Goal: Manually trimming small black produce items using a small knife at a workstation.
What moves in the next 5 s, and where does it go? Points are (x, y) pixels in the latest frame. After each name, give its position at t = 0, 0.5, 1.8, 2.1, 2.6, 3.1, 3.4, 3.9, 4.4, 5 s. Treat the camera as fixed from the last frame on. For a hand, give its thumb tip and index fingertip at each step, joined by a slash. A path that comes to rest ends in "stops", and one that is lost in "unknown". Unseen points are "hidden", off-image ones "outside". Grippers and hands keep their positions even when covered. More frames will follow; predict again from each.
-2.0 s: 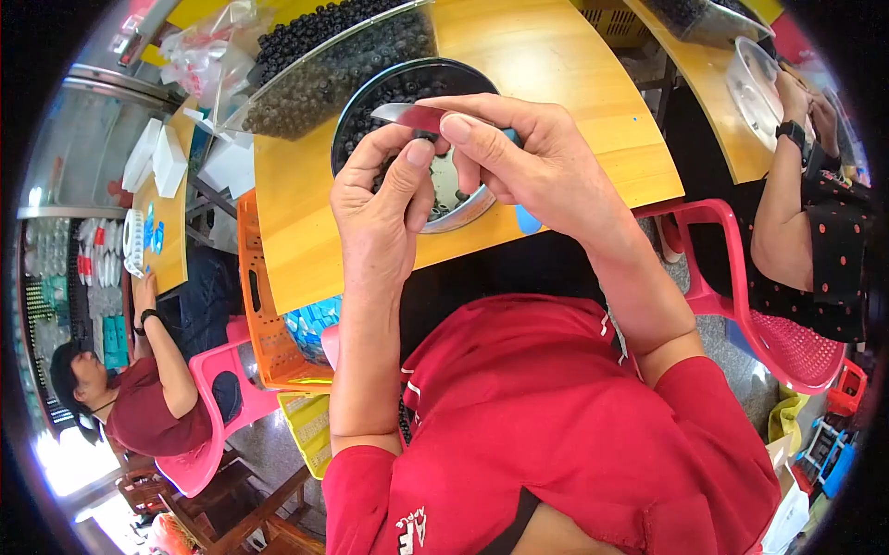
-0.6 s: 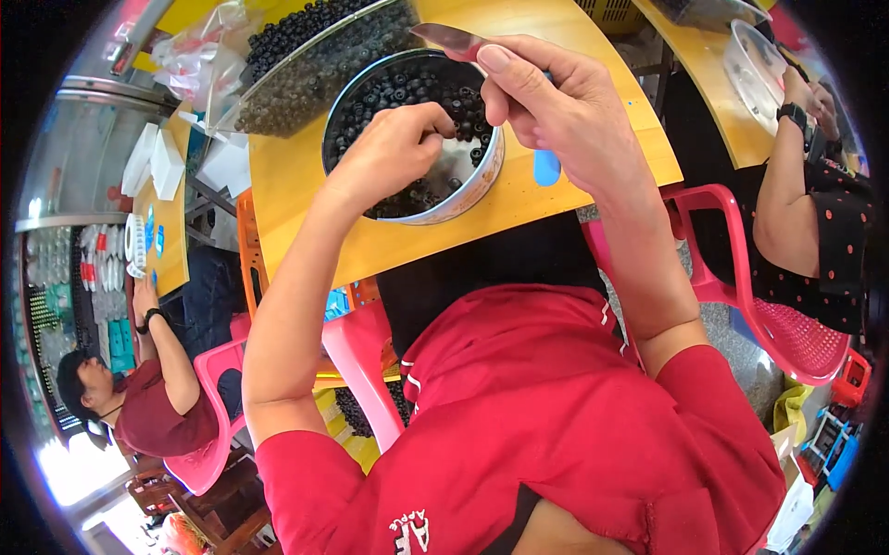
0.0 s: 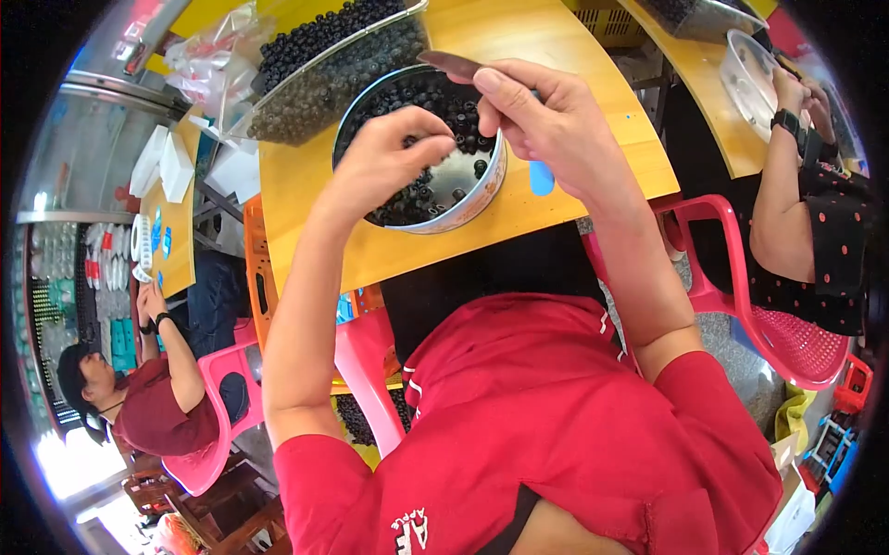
small knife with blue handle: (508, 87) (440, 127) (434, 130) (440, 130) (450, 132) (459, 122) (467, 114) (488, 97) (507, 75) (498, 91)
small round black piece: hidden (389, 144) (385, 137) (387, 137) (390, 142) (404, 124) (409, 116) (359, 138) hidden hidden
handful of small round black pieces: hidden (353, 174) (383, 199) (380, 200) (387, 193) (393, 186) (397, 179) (368, 178) (272, 383) hidden
left hand: (446, 142)/(445, 138) (378, 146)/(380, 123) (378, 150)/(385, 128) (377, 149)/(382, 125) (381, 151)/(381, 133) (395, 137)/(397, 114) (394, 129)/(406, 109) (340, 141)/(363, 130) (252, 381)/(263, 367) (271, 353)/(263, 344)
right hand: (482, 80)/(463, 83) (400, 140)/(400, 133) (415, 129)/(390, 110) (418, 133)/(394, 119) (425, 129)/(402, 131) (436, 117)/(412, 117) (444, 107)/(421, 116) (469, 98)/(441, 96) (489, 60)/(461, 51) (481, 72)/(456, 67)

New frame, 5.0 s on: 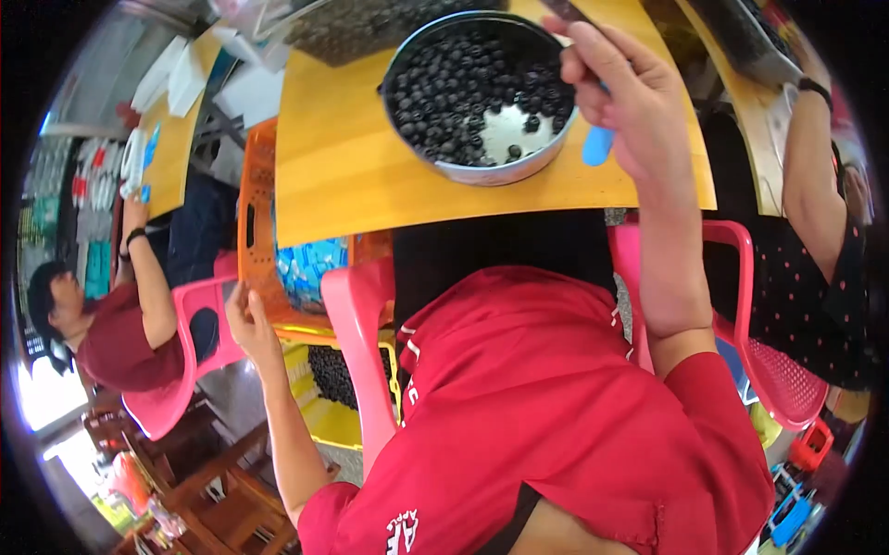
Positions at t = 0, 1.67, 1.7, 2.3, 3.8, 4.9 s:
small knife with blue handle: (593, 58) (570, 71) (570, 69) (573, 63) (578, 63) (561, 76)
small round black piece: hidden (517, 77) (517, 76) (515, 70) (502, 61) (497, 70)
left hand: (253, 294)/(244, 283) (517, 96)/(513, 65) (516, 95)/(512, 65) (510, 83)/(512, 55) (500, 70)/(503, 50) (490, 80)/(492, 56)
right hand: (584, 34)/(553, 21) (543, 59)/(509, 49) (543, 58)/(508, 49) (544, 56)/(513, 42) (543, 63)/(525, 32) (549, 58)/(509, 51)

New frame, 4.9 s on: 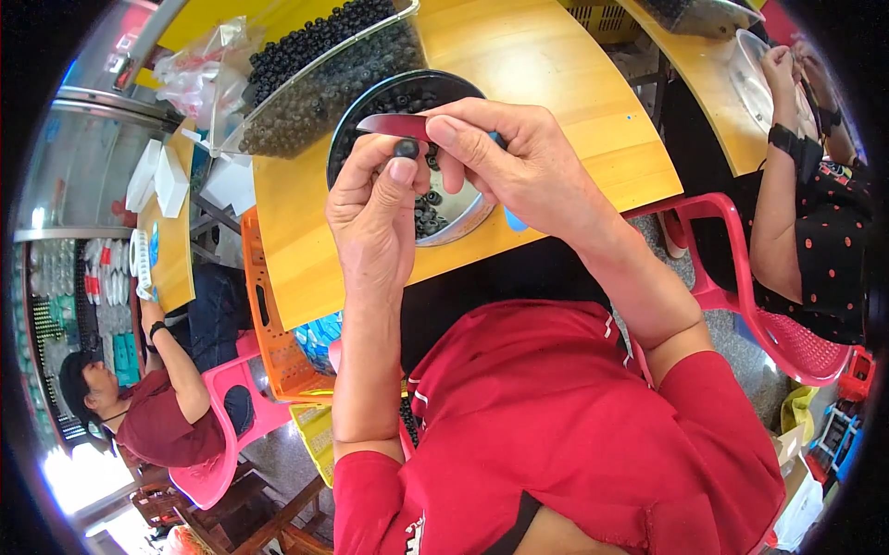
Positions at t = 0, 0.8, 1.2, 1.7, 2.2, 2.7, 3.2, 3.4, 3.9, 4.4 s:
small knife with blue handle: (461, 135) (504, 82) (499, 96) (476, 122) (484, 111) (479, 118) (466, 135) stops
small round black piece: hidden hidden hidden (422, 143) (423, 142) (424, 141) (403, 142) (416, 144) (410, 139) (411, 150)
left hand: (400, 162)/(398, 136) (474, 165)/(458, 166) (464, 158)/(449, 150) (444, 150)/(425, 130) (383, 140)/(409, 122) (430, 150)/(432, 129) (402, 151)/(405, 134) (410, 149)/(402, 132) (408, 151)/(407, 128) (405, 165)/(404, 139)
right hand: (440, 125)/(410, 126) (498, 67)/(464, 68) (469, 91)/(460, 97) (441, 122)/(426, 125) (447, 110)/(432, 109) (449, 114)/(431, 117) (452, 115)/(414, 108) (442, 126)/(414, 116) (447, 122)/(419, 122) (445, 130)/(417, 133)

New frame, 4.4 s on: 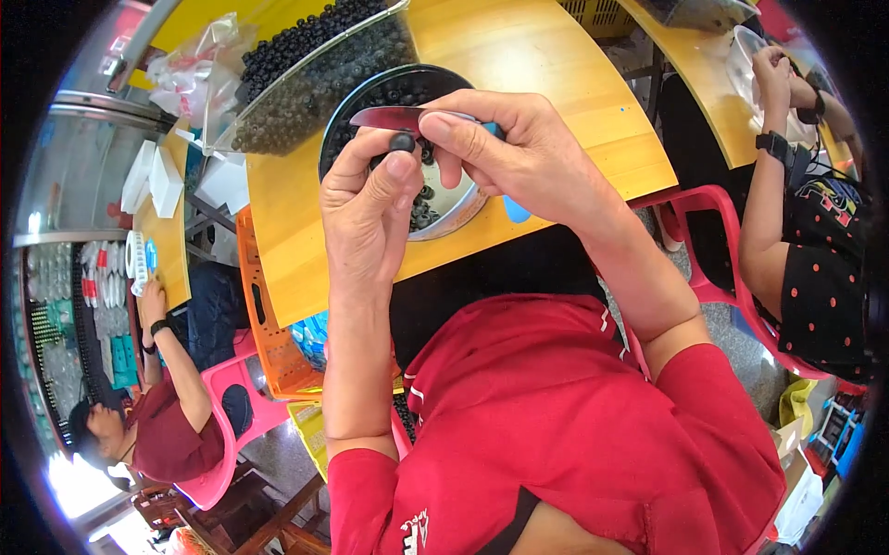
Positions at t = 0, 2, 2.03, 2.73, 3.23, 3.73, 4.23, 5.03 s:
small knife with blue handle: (456, 126) (484, 95) (484, 94) (476, 100) (463, 125) (468, 108) (514, 73) (509, 70)
small round black piece: hidden (428, 122) (429, 121) (424, 127) (404, 132) (399, 127) hidden hidden
handful of small round black pieces: (378, 164) hidden hidden hidden hidden (401, 159) hidden hidden
left hand: (395, 158)/(394, 132) (412, 129)/(418, 108) (413, 130)/(419, 108) (415, 138)/(425, 112) (396, 140)/(401, 121) (380, 135)/(393, 114) (469, 142)/(469, 137) (467, 179)/(469, 170)
right hand: (434, 122)/(407, 126) (444, 99)/(430, 85) (443, 100)/(430, 86) (444, 102)/(424, 95) (437, 112)/(406, 105) (448, 100)/(419, 110) (507, 53)/(470, 57) (497, 55)/(474, 83)

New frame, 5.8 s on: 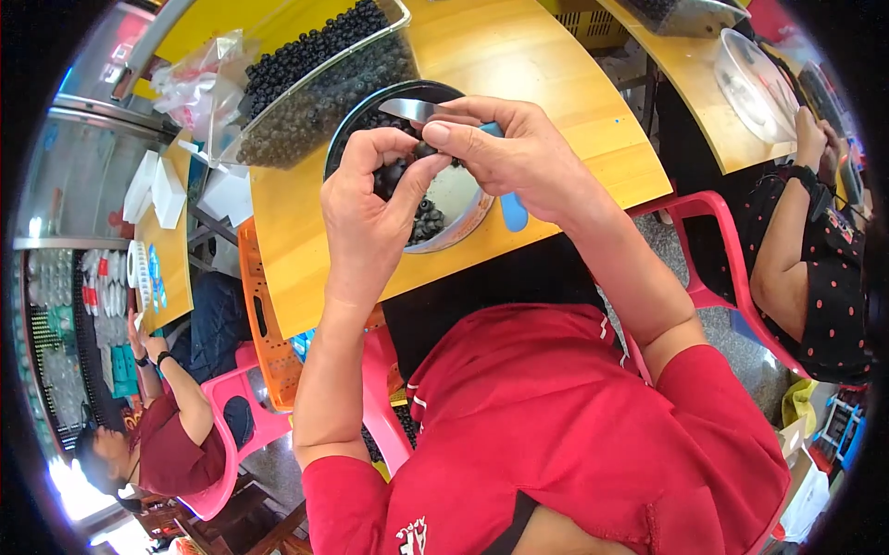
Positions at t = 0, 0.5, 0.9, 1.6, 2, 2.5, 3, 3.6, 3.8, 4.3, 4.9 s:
small knife with blue handle: (469, 123) (465, 138) (471, 131) (459, 132) (451, 149) (446, 150) (446, 144) (497, 100) (484, 110) (516, 104) (525, 100)
small round black piece: (425, 150) (424, 159) (436, 156) (401, 159) (401, 160) (397, 164) (356, 189) hidden hidden hidden hidden
handful of small round black pieces: (389, 179) (385, 190) (398, 186) (371, 196) (373, 191) (368, 191) (358, 230) hidden hidden hidden hidden
left hand: (436, 159)/(411, 147) (437, 172)/(415, 144) (433, 169)/(423, 148) (397, 173)/(402, 148) (396, 169)/(399, 153) (392, 172)/(390, 158) (334, 190)/(362, 179) (299, 425)/(308, 432) (332, 436)/(325, 432) (408, 218)/(422, 193) (456, 217)/(452, 208)
right hand: (434, 129)/(423, 127) (435, 133)/(413, 137) (435, 130)/(417, 132) (440, 127)/(413, 133) (431, 143)/(402, 133) (426, 147)/(406, 151) (437, 132)/(413, 148) (482, 76)/(450, 72) (480, 83)/(451, 82) (510, 85)/(490, 97) (520, 84)/(502, 96)

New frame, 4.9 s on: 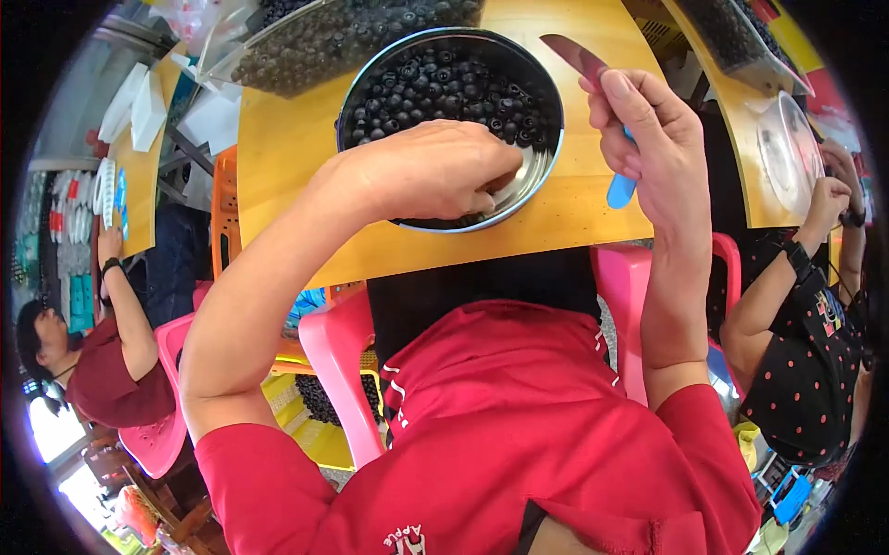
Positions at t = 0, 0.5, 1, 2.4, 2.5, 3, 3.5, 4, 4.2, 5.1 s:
small knife with blue handle: (615, 97) (552, 105) (542, 95) (528, 108) (530, 105) (583, 76) (555, 88) (556, 101) (555, 105) (563, 97)
left hand: (484, 197)/(481, 185) (461, 110)/(455, 81) (453, 120)/(455, 88) (440, 117)/(451, 89) (438, 112)/(453, 87) (462, 161)/(434, 157) (464, 91)/(460, 103) (459, 84)/(478, 78) (471, 110)/(477, 87) (478, 104)/(472, 82)
right hand: (618, 79)/(588, 82) (530, 98)/(507, 91) (499, 98)/(490, 94) (511, 103)/(471, 83) (513, 100)/(474, 81) (570, 66)/(529, 55) (521, 81)/(496, 74) (524, 97)/(486, 73) (520, 95)/(483, 78) (563, 81)/(506, 62)

